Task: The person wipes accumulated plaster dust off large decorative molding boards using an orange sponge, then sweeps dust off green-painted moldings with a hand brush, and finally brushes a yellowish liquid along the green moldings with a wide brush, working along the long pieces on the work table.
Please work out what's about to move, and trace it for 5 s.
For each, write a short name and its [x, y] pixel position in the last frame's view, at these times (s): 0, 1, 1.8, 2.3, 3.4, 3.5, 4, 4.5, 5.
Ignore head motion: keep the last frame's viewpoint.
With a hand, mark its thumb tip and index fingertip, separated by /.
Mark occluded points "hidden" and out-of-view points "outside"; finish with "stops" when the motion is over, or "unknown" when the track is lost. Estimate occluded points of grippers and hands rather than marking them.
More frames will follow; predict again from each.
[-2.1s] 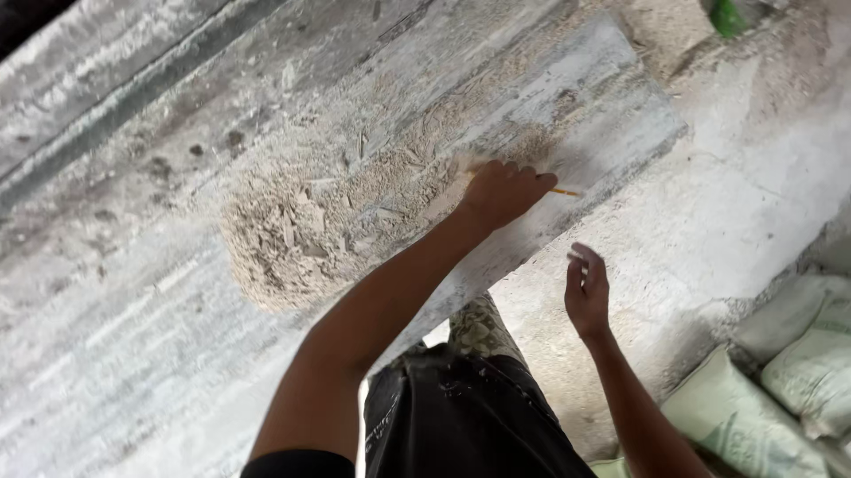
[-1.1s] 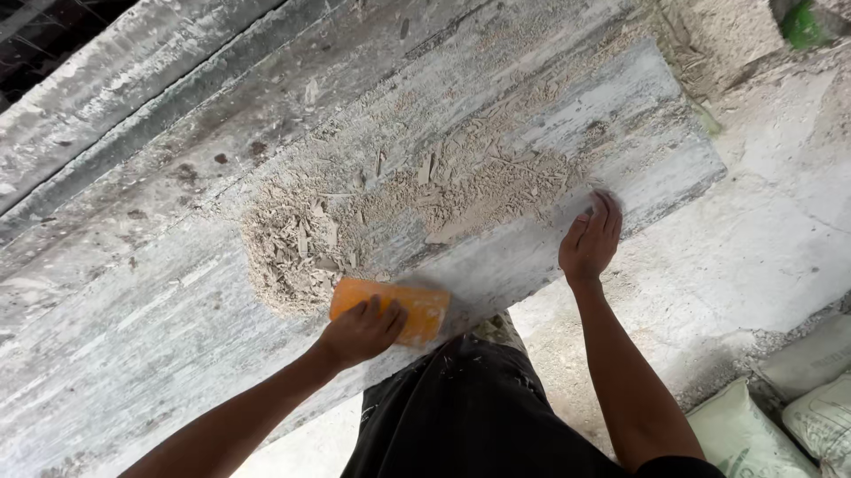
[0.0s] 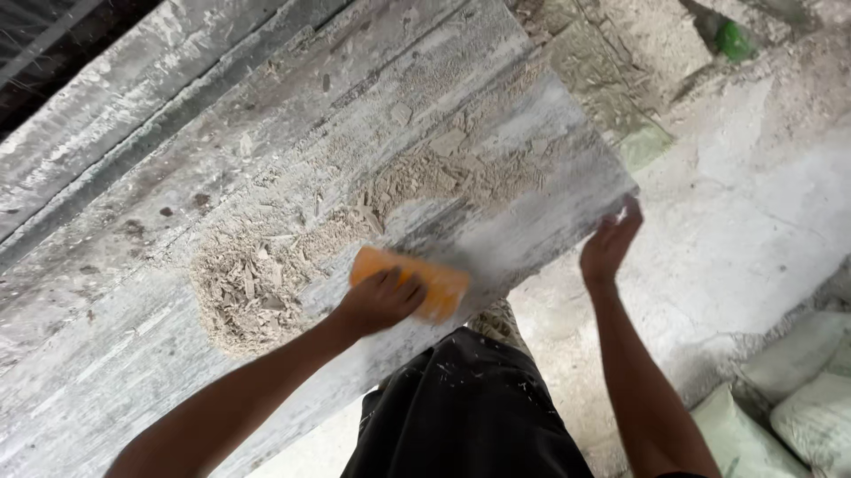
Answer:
orange plastic scraper: [410, 283] [450, 297] [557, 133] [534, 143] [339, 245] [277, 288] [273, 248] [191, 284] [234, 223]
left hand: [412, 296]/[421, 282] [465, 301]/[462, 306] [568, 120]/[569, 120] [506, 181]/[507, 155] [319, 244]/[321, 241] [264, 285]/[271, 282] [253, 242]/[257, 247] [205, 243]/[176, 253] [256, 203]/[246, 213]
right hand: [614, 207]/[628, 186] [625, 165]/[628, 146] [671, 163]/[653, 151] [644, 163]/[630, 163] [414, 191]/[426, 163] [433, 194]/[448, 166] [438, 213]/[443, 183] [523, 201]/[528, 170] [562, 136]/[566, 108]

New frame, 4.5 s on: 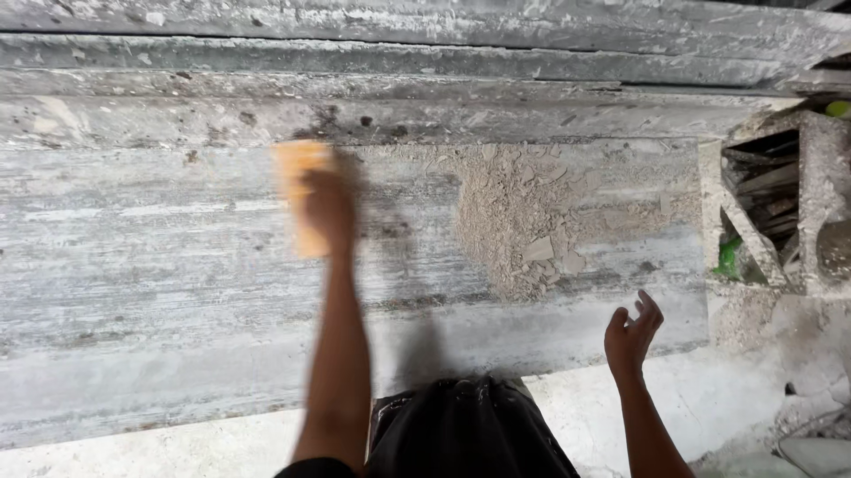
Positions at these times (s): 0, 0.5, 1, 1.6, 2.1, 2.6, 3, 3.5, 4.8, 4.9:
orange plastic scraper: [306, 197] [391, 172] [608, 172] [540, 235] [406, 305] [618, 250] [596, 299] [741, 266] [552, 194] [578, 194]
left hand: [347, 171]/[313, 161] [423, 170]/[401, 170] [604, 178]/[597, 174] [538, 226]/[531, 232] [418, 300]/[410, 283] [622, 252]/[608, 248] [608, 297]/[611, 303] [716, 268]/[725, 258] [548, 187]/[539, 182] [569, 189]/[560, 181]
right hand: [623, 305]/[642, 285] [675, 276]/[690, 259] [670, 275]/[686, 259] [664, 275]/[677, 260] [670, 295]/[684, 279] [697, 292]/[709, 277] [721, 306]/[710, 293] [716, 299]/[713, 283] [678, 271]/[690, 260] [679, 270]/[691, 259]

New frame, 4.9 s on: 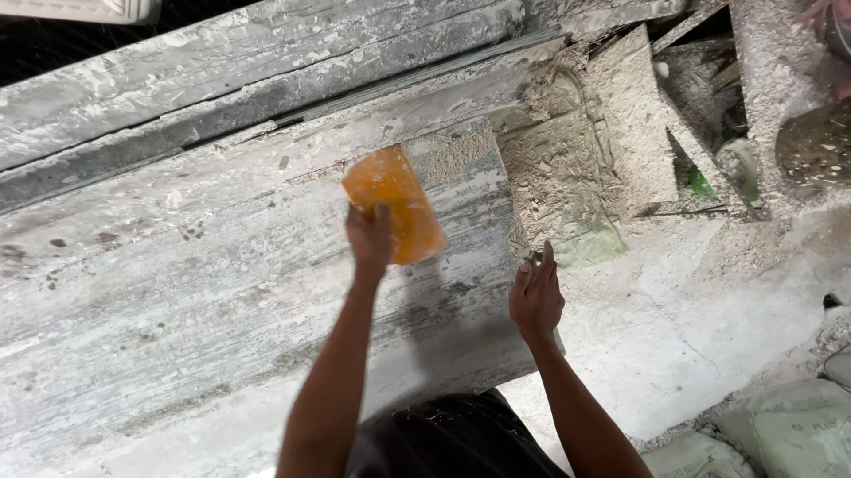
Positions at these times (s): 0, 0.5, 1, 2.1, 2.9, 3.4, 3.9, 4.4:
orange plastic scraper: [395, 204] [313, 216] [418, 166] [566, 219] outside outside outside outside
left hand: [377, 205]/[370, 196] [347, 224]/[315, 211] [436, 201]/[416, 176] [579, 227]/[576, 230] outside outside outside outside
right hand: [526, 264]/[548, 242] [525, 260]/[547, 240] [524, 261]/[546, 241] [617, 307]/[620, 274] [342, 275]/[337, 270] outside outside outside

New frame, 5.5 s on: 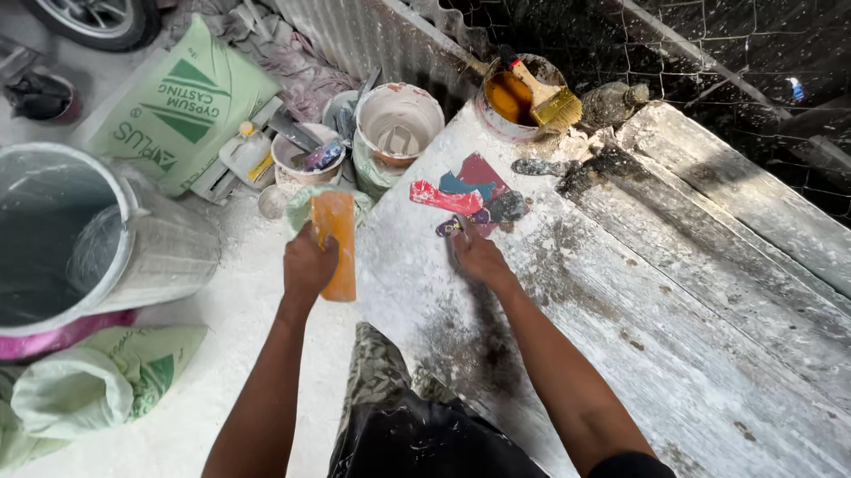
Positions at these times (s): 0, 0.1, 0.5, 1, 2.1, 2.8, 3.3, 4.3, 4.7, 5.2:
orange plastic scraper: [334, 246] [349, 247] [398, 235] [484, 160] stops
purple-handled putty knife: [484, 214] [489, 220] [499, 326] [478, 337] [474, 293] [521, 266] [507, 228] [542, 241] [576, 295] [559, 331]
maroon plastic scraper: [481, 186] [481, 186] [481, 186] [481, 186] [481, 186] [481, 186] [481, 186] [510, 201] [486, 218] [470, 218]
left hand: [334, 240]/[320, 227] [343, 241]/[334, 227] [395, 217]/[387, 201] [459, 305]/[477, 288] [452, 295]/[465, 278] [440, 229]/[454, 201] [454, 209]/[459, 195] [477, 219]/[493, 212] [459, 235]/[466, 231] [450, 223]/[459, 232]
right hand: [455, 235]/[465, 216] [452, 229]/[464, 218] [505, 348]/[513, 339] [476, 355]/[478, 357] [470, 311]/[476, 309] [500, 281]/[505, 290] [486, 247]/[491, 261] [527, 240]/[522, 246] [551, 296]/[547, 300] [539, 334]/[535, 333]

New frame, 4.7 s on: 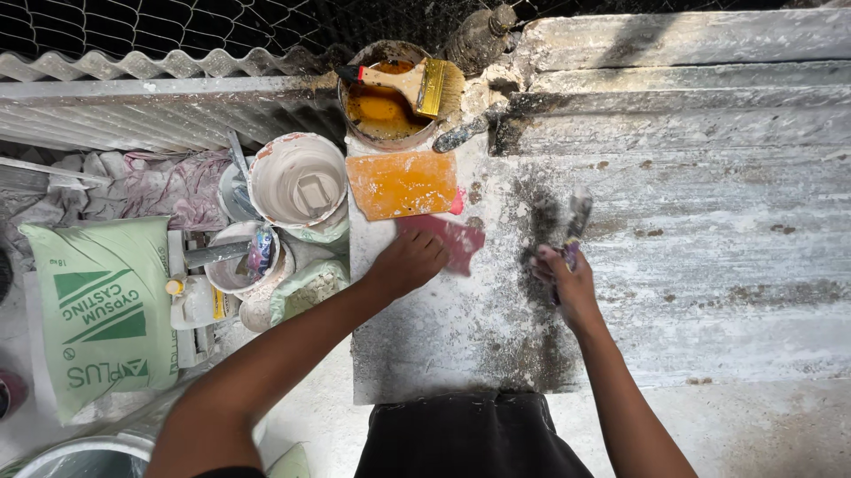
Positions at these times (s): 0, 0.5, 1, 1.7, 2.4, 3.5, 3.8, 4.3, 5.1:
purple-handled putty knife: [572, 244] [577, 278] [553, 267] [514, 268] [524, 261] [427, 196] [414, 181] stops
maroon plastic scraper: [444, 243] [433, 261] [386, 298] [358, 326] [389, 226] hidden hidden [404, 226] hidden
long brown molding mold: [678, 135] [678, 135] [678, 135] [678, 135] [678, 135] [678, 135] [678, 135] [678, 135] outside
left hand: [429, 259]/[433, 251] [415, 262]/[428, 262] [391, 295]/[366, 275] [361, 319]/[353, 325] [378, 220]/[390, 223] [431, 211]/[422, 184] [446, 207]/[441, 180] [522, 224]/[523, 203] [640, 103]/[649, 53]
right hand: [547, 249]/[544, 247] [559, 283]/[554, 279] [538, 268]/[534, 264] [505, 272]/[505, 266] [514, 269]/[515, 264] [468, 292]/[474, 265] [566, 318]/[569, 327] [499, 340]/[501, 309] [690, 305]/[675, 297]

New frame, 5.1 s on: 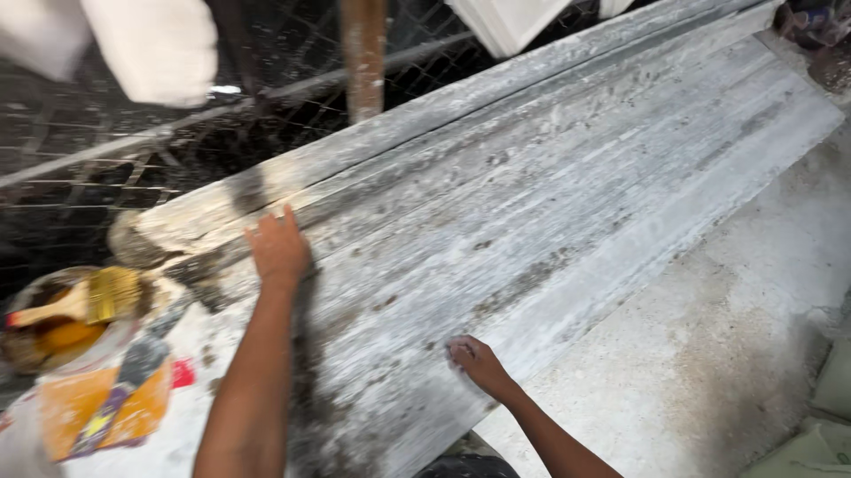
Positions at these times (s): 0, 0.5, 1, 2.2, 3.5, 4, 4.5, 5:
long brown molding mold: [479, 173] [508, 193] [547, 256] [540, 296] [481, 220] [504, 204] stops
long green molding mold: [459, 153] [459, 153] [459, 153] [459, 153] [459, 153] [503, 148] [503, 174] [568, 215]
left hand: [302, 227]/[283, 195] [321, 324]/[326, 308] [401, 438]/[393, 439] [374, 473]/[371, 446] [396, 299]/[370, 253] [365, 213]/[355, 182] [366, 249]/[362, 242] [450, 339]/[445, 343]
right hand: [452, 346]/[447, 343] [537, 246]/[525, 247] [582, 245]/[572, 255] [564, 307]/[553, 309] [537, 203]/[539, 227] [541, 232]/[537, 241] [574, 256]/[566, 263] [618, 178]/[614, 190]

